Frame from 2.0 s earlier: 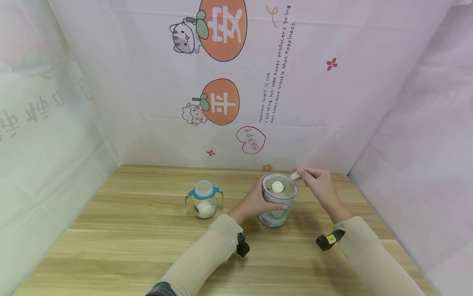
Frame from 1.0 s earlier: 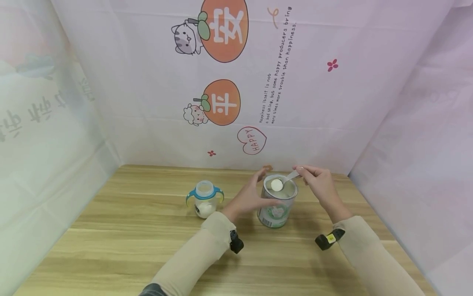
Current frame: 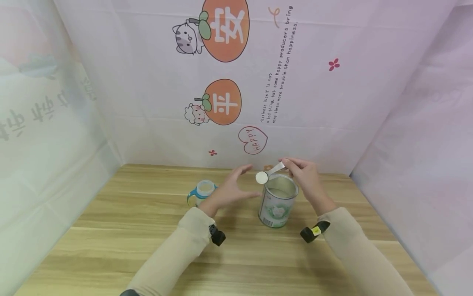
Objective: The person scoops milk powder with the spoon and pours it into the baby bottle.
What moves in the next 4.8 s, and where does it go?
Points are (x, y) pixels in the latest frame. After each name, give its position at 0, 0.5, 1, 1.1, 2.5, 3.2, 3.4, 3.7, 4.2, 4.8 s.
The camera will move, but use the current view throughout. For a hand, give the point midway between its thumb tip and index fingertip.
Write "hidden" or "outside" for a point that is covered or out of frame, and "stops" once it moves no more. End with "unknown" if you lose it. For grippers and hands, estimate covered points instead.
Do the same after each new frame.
metal measuring spoon: (271, 172) (255, 171) (237, 172) (234, 172) (216, 177) (213, 180) (213, 181) (212, 183) stops
left hand: (261, 178) (237, 172) (218, 177) (216, 178) (212, 190) stops
right hand: (286, 160) (270, 158) (251, 159) (248, 159) (232, 167) (227, 171) (225, 174) (221, 178) (218, 185) (217, 190)

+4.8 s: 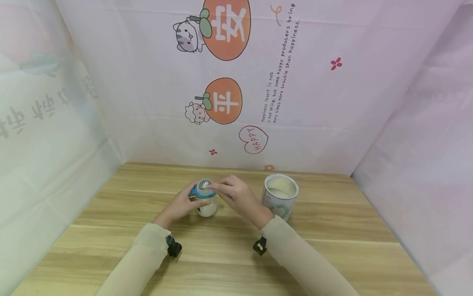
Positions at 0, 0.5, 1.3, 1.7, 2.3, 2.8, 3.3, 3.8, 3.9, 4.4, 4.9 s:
metal measuring spoon: (210, 185) (210, 185) (209, 184) (210, 183) (212, 180) (216, 179) (229, 177) (246, 173) (249, 173) (264, 172) (280, 175)
left hand: (212, 191) (213, 191) (212, 191) (213, 191) (212, 190) (211, 187) (213, 183) (221, 178) (223, 177) (236, 176) (258, 180)
right hand: (217, 190) (216, 191) (217, 187) (218, 186) (222, 178) (227, 176) (239, 174) (258, 169) (261, 169) (277, 167) (294, 170)

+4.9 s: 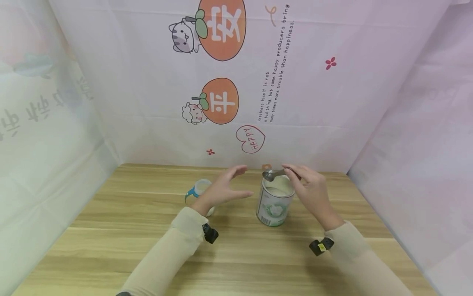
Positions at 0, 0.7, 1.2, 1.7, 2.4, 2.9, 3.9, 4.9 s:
metal measuring spoon: (276, 173) (285, 179) (285, 183) (282, 185) (280, 189) (280, 190) (282, 188) (283, 182)
left hand: (255, 179) (274, 187) (282, 184) (283, 187) stops
right hand: (290, 169) (298, 175) (296, 178) (290, 179) (286, 184) (283, 190) (284, 182) (299, 173)

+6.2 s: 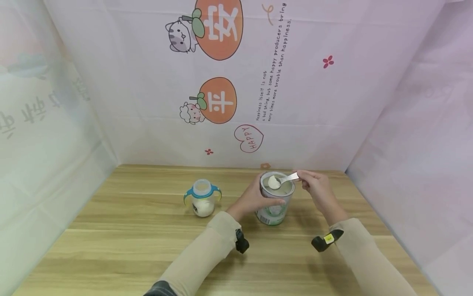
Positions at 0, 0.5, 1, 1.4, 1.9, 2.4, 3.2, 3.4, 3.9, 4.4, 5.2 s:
metal measuring spoon: (284, 179) (283, 179) (281, 175) (275, 172) (263, 169) (244, 167) (224, 168) (221, 169) (215, 172) (211, 176) (210, 180)
left hand: (282, 185) (277, 183) (272, 181) (266, 179) (251, 173) (233, 169) (211, 174) (210, 177) (209, 186) stops
right hand: (300, 172) (300, 171) (297, 168) (290, 165) (279, 161) (260, 157) (240, 158) (237, 158) (230, 162) (228, 167) (224, 169)

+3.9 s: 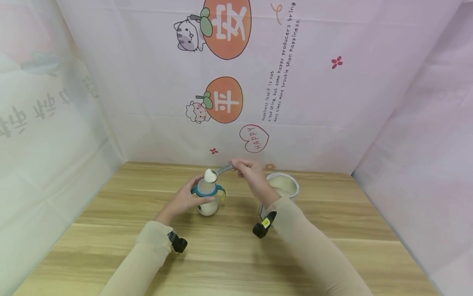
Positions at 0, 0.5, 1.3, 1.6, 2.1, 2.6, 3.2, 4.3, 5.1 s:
metal measuring spoon: (220, 172) (216, 175) (215, 179) (214, 181) (213, 183) (211, 183) (211, 184) (213, 180) (219, 176)
right hand: (235, 162) (233, 166) (229, 169) (226, 172) (220, 179) (218, 186) (217, 190) (222, 177) (231, 169)

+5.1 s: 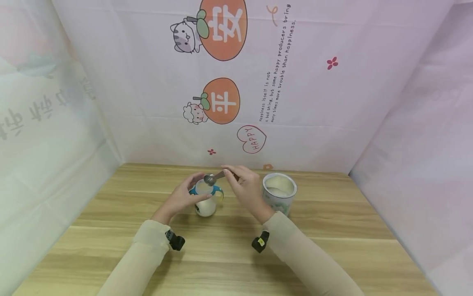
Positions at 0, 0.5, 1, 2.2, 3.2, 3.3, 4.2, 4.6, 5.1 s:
metal measuring spoon: (217, 177) (227, 173) (249, 168) (285, 179) (281, 186) (281, 187) (279, 191) (276, 190) (275, 189)
left hand: (212, 183) (219, 178) (229, 173) (275, 187) (282, 191) stops
right hand: (228, 170) (238, 165) (262, 161) (298, 172) (289, 177) (287, 178) (280, 191) (277, 193) (275, 189)

